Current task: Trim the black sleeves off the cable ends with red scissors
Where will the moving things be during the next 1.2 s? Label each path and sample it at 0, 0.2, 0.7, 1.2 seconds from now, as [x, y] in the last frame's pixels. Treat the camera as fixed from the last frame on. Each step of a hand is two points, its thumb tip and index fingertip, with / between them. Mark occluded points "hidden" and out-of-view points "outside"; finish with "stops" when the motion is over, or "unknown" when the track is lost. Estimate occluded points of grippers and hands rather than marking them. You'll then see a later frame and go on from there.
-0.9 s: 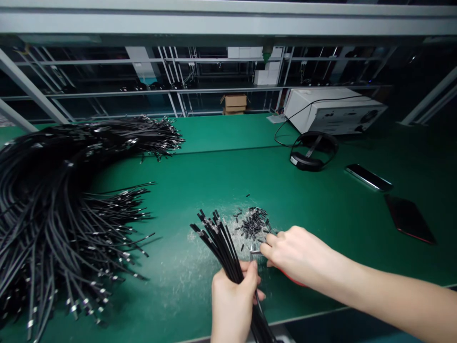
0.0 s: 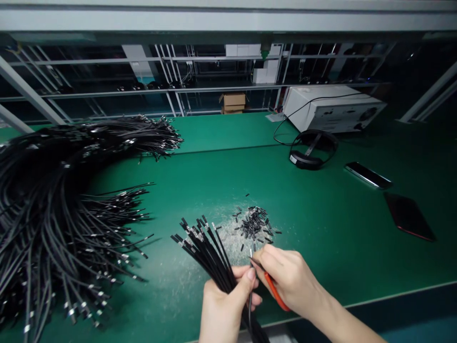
red-handled scissors: [271, 284] [283, 286] [278, 285] [283, 275]
right hand: [259, 266]/[255, 266] [263, 271]/[269, 270] [261, 279]/[271, 276] [260, 264]/[267, 265]

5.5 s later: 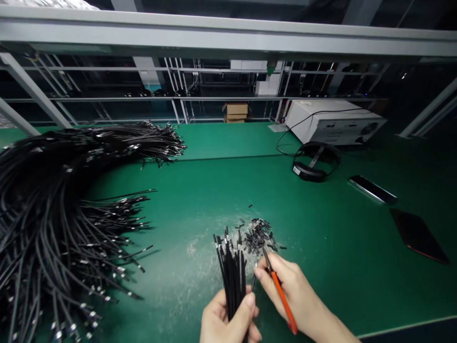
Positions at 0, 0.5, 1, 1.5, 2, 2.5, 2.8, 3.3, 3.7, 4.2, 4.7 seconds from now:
red-handled scissors: [278, 291] [277, 311] [303, 303] [302, 308] [295, 309] [288, 308] [280, 304] [282, 304] [285, 304] [294, 306] [297, 308]
small bundle of black cables: hidden [238, 287] [202, 312] [230, 307] [238, 299] [232, 293] [234, 293] [236, 293] [240, 292] [245, 301] [237, 299]
single black cable: [253, 285] [253, 295] [263, 318] [262, 312] [259, 300] [251, 285] [254, 287] [255, 287] [257, 286] [264, 300] [260, 293]
right hand: [261, 272]/[262, 278] [264, 289]/[261, 293] [281, 280]/[283, 286] [279, 285]/[279, 291] [275, 288]/[275, 293] [266, 297]/[277, 290] [265, 288]/[272, 288] [270, 286]/[274, 289] [272, 286]/[279, 292] [268, 278]/[268, 292] [271, 281]/[265, 285]

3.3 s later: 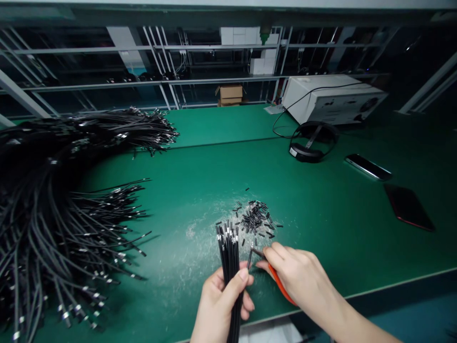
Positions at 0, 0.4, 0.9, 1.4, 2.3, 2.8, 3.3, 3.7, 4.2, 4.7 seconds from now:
red-handled scissors: [275, 275] [278, 275] [286, 275] [289, 277] [291, 280] [291, 276] [279, 273] [281, 275] [287, 272] [290, 276]
small bundle of black cables: [231, 269] [234, 268] [239, 276] [231, 274] [238, 272] [233, 271] [235, 269] [236, 269] [240, 270] [239, 270]
single black cable: [249, 262] [251, 262] [258, 273] [253, 267] [259, 267] [256, 264] [256, 261] [256, 261] [258, 268] [258, 269]
left hand: [249, 268]/[248, 266] [251, 266]/[252, 267] [261, 279]/[255, 278] [254, 273]/[251, 280] [265, 277]/[250, 269] [258, 274]/[249, 270] [257, 269]/[249, 269] [258, 269]/[250, 268] [264, 276]/[251, 269] [261, 276]/[251, 273]
right hand: [264, 261]/[268, 263] [266, 260]/[272, 266] [261, 253]/[262, 266] [263, 255]/[259, 259] [269, 256]/[272, 264] [268, 265]/[271, 259] [269, 260]/[266, 253] [270, 260]/[271, 261] [262, 249]/[265, 259] [265, 256]/[262, 260]

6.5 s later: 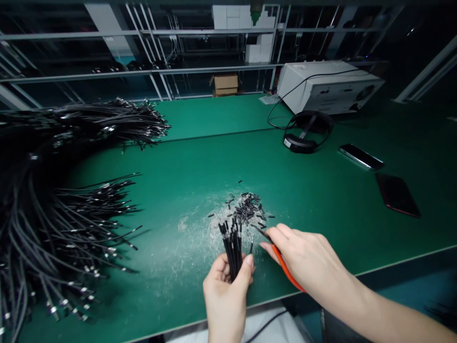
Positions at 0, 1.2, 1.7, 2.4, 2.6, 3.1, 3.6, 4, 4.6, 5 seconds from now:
red-handled scissors: [281, 259] hidden [428, 337] [343, 279] [323, 236] [338, 241] stops
small bundle of black cables: [234, 257] [217, 278] [294, 282] [294, 301] [282, 303] [271, 299] [263, 295] [266, 295] [268, 295] [272, 299]
left hand: [253, 258]/[247, 258] [228, 253]/[230, 248] [305, 283]/[302, 270] [307, 303]/[301, 299] [304, 312]/[288, 301] [288, 303]/[278, 292] [282, 299]/[270, 293] [287, 300]/[275, 296] [287, 298]/[276, 295] [274, 292]/[275, 301]

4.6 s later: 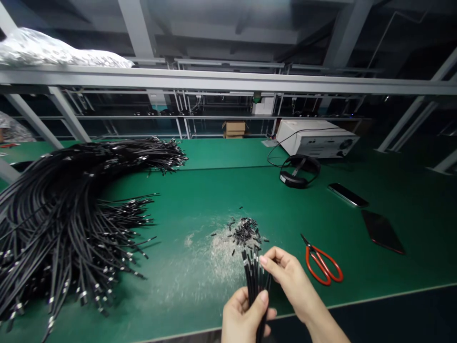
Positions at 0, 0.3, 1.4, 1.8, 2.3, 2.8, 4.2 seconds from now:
small bundle of black cables: [257, 290] [259, 294] [256, 292] [257, 294] [258, 298] [257, 299] [258, 304]
left hand: [270, 289]/[264, 294] [261, 285]/[263, 300] [252, 280]/[260, 296] [253, 282]/[263, 296] [259, 289]/[257, 289] [254, 289]/[257, 285] [251, 288]/[257, 284]
right hand: [263, 255]/[268, 265] [266, 239]/[262, 244] [252, 239]/[248, 240] [261, 234]/[253, 239] [247, 237]/[248, 246] [243, 241]/[246, 255] [241, 270]/[248, 271]

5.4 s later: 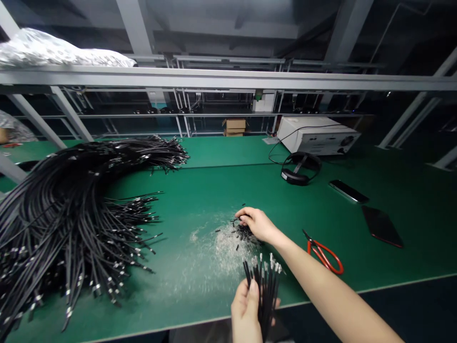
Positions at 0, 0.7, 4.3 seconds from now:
small bundle of black cables: [266, 295] [288, 279] [280, 256]
left hand: [257, 277]/[262, 277] [275, 258]/[280, 261] unknown
right hand: [242, 217]/[236, 217] [343, 299]/[302, 267] [289, 271]/[279, 256]

